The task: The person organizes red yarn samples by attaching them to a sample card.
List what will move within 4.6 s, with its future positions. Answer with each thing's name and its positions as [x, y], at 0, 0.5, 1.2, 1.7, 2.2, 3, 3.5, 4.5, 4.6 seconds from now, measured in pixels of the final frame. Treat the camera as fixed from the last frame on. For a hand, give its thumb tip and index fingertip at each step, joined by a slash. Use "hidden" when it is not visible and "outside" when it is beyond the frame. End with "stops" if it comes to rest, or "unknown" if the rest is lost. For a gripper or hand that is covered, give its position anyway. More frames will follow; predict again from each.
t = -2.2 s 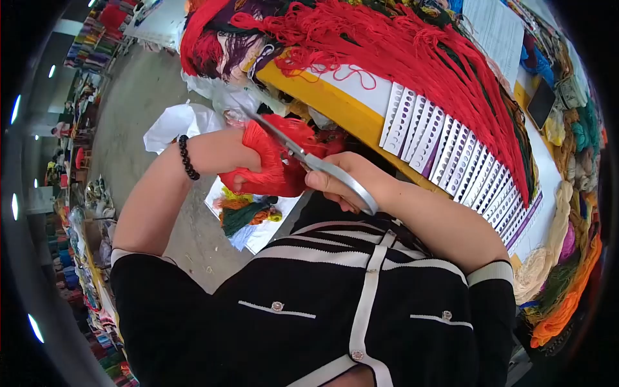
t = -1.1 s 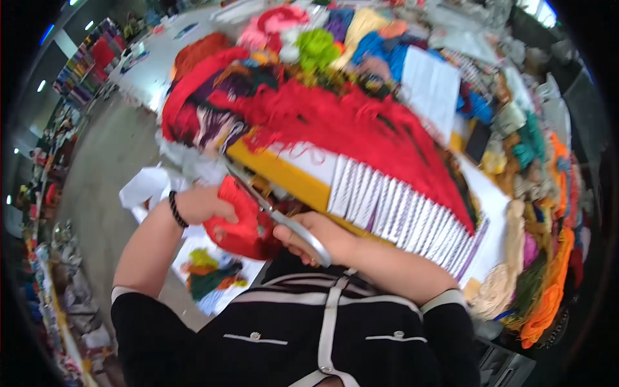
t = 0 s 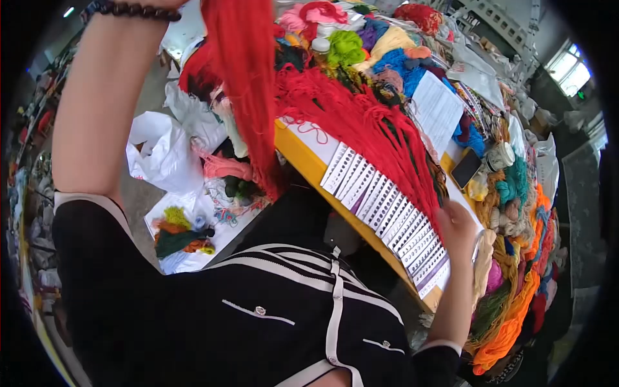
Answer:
coral-red yarn skein: [237, 116] [229, 129] [322, 200] [327, 194] [337, 205] [328, 192] [307, 171] [280, 163] [281, 163]

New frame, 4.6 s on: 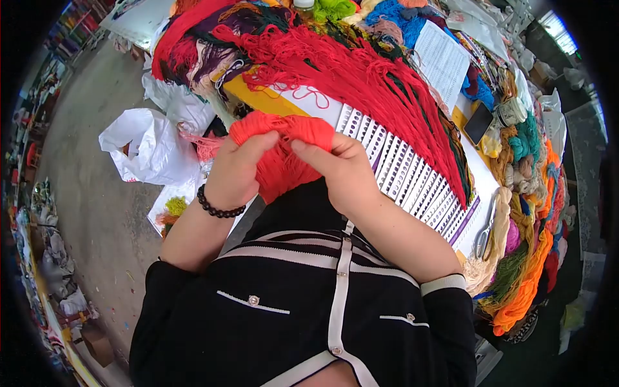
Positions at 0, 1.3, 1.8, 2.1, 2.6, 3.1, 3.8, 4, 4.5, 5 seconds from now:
coral-red yarn skein: [282, 145] [384, 63] [407, 65] [162, 149] [145, 136] [257, 160] [280, 167] [259, 163] [244, 174] [240, 148]
coral-red yarn bundle: hidden hidden hidden [543, 222] [548, 219] [524, 190] [528, 218] [531, 222] [559, 263] [573, 262]
left hand: [275, 139]/[288, 124] [88, 93]/[86, 92] [85, 102]/[88, 96] [118, 70]/[122, 65] [109, 91]/[114, 88] [288, 165]/[289, 162] [296, 179]/[291, 174] [260, 153]/[257, 159] [237, 149]/[237, 153] [223, 111]/[224, 116]

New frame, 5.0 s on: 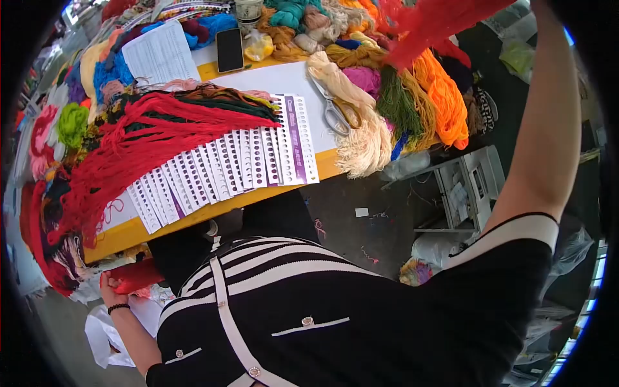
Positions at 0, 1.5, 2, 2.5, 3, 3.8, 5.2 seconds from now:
coral-red yarn skein: [133, 277] [121, 279] [120, 283] [96, 263] [111, 256] stops
coral-red yarn bundle: [440, 21] [387, 91] stops
left hand: [103, 272]/[106, 274] [105, 270]/[107, 254] [100, 271]/[108, 253] [95, 251]/[96, 236] [120, 249]/[116, 230] [123, 254]/[121, 235] [124, 254]/[122, 233]

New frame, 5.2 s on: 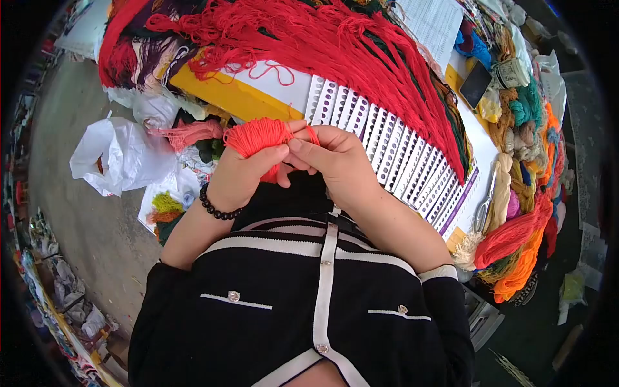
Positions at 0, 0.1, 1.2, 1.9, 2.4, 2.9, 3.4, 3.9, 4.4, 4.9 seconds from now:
left hand: [286, 152]/[300, 126] [282, 149]/[297, 124] [292, 153]/[301, 125] [290, 151]/[298, 119] [280, 147]/[294, 124] [286, 151]/[299, 132] [278, 133]/[288, 129] [285, 152]/[298, 127] [286, 141]/[297, 132] [285, 149]/[301, 126]

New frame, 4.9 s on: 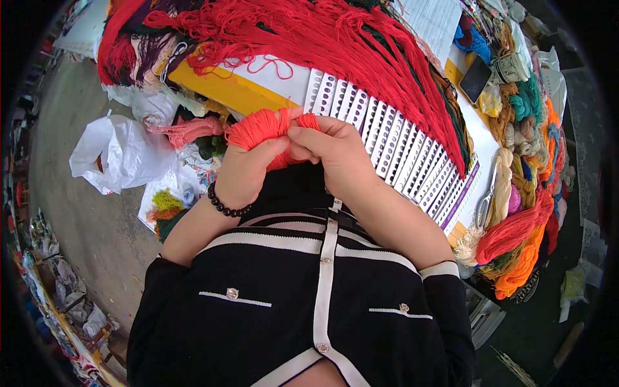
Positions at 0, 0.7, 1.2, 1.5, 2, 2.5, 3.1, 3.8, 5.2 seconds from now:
coral-red yarn skein: [260, 130] [252, 131] [193, 138] [209, 146] [151, 145] [170, 149] [256, 141] [262, 83] [269, 63]
thin bunch of coral-red yarn strands: hidden hidden [361, 107] [412, 101] [403, 117] [403, 96] [350, 102] [424, 118] [407, 113]
white punched sample card: [313, 93] [313, 93] [313, 93] [313, 93] [313, 93] [313, 93] [313, 93] [312, 111] [310, 119]
left hand: [284, 141]/[299, 118] [281, 127]/[292, 124] [131, 119]/[135, 115] [121, 126]/[121, 124] [108, 135]/[112, 131] [173, 130]/[198, 113] [319, 156]/[315, 139] [292, 58]/[299, 64] [299, 50]/[297, 46]
right hand: [300, 129]/[298, 138] [298, 135]/[294, 139] [408, 117]/[396, 110] [504, 114]/[500, 113] [507, 130]/[506, 131] [405, 127]/[396, 113] [349, 149]/[343, 142] [328, 72]/[332, 77] [327, 78]/[329, 76]

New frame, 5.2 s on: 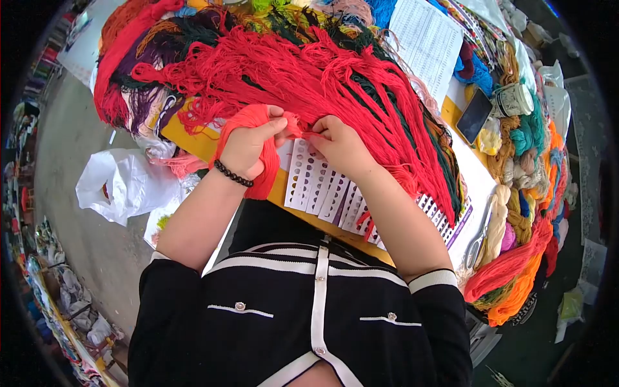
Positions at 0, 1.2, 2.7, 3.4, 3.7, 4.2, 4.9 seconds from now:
coral-red yarn skein: [251, 135] [264, 144] [245, 141] [250, 137] [238, 132] [186, 143] [233, 203]
thin bunch of coral-red yarn strands: [392, 179] [325, 146] [195, 117] [205, 120] [202, 117] [231, 96] [231, 96]
white punched sample card: [300, 174] [300, 179] [294, 181] [296, 180] [296, 178] [293, 175] [284, 187]
left hand: [280, 121]/[280, 113] [302, 145]/[302, 110] [293, 156]/[289, 115] [295, 153]/[286, 110] [270, 136]/[270, 102] [188, 121]/[196, 106] [262, 213]/[276, 184]
right hand: [313, 140]/[316, 135] [308, 140]/[304, 137] [304, 138]/[298, 133] [302, 139]/[301, 125] [297, 141]/[295, 131] [304, 151]/[303, 137] [278, 207]/[270, 204]

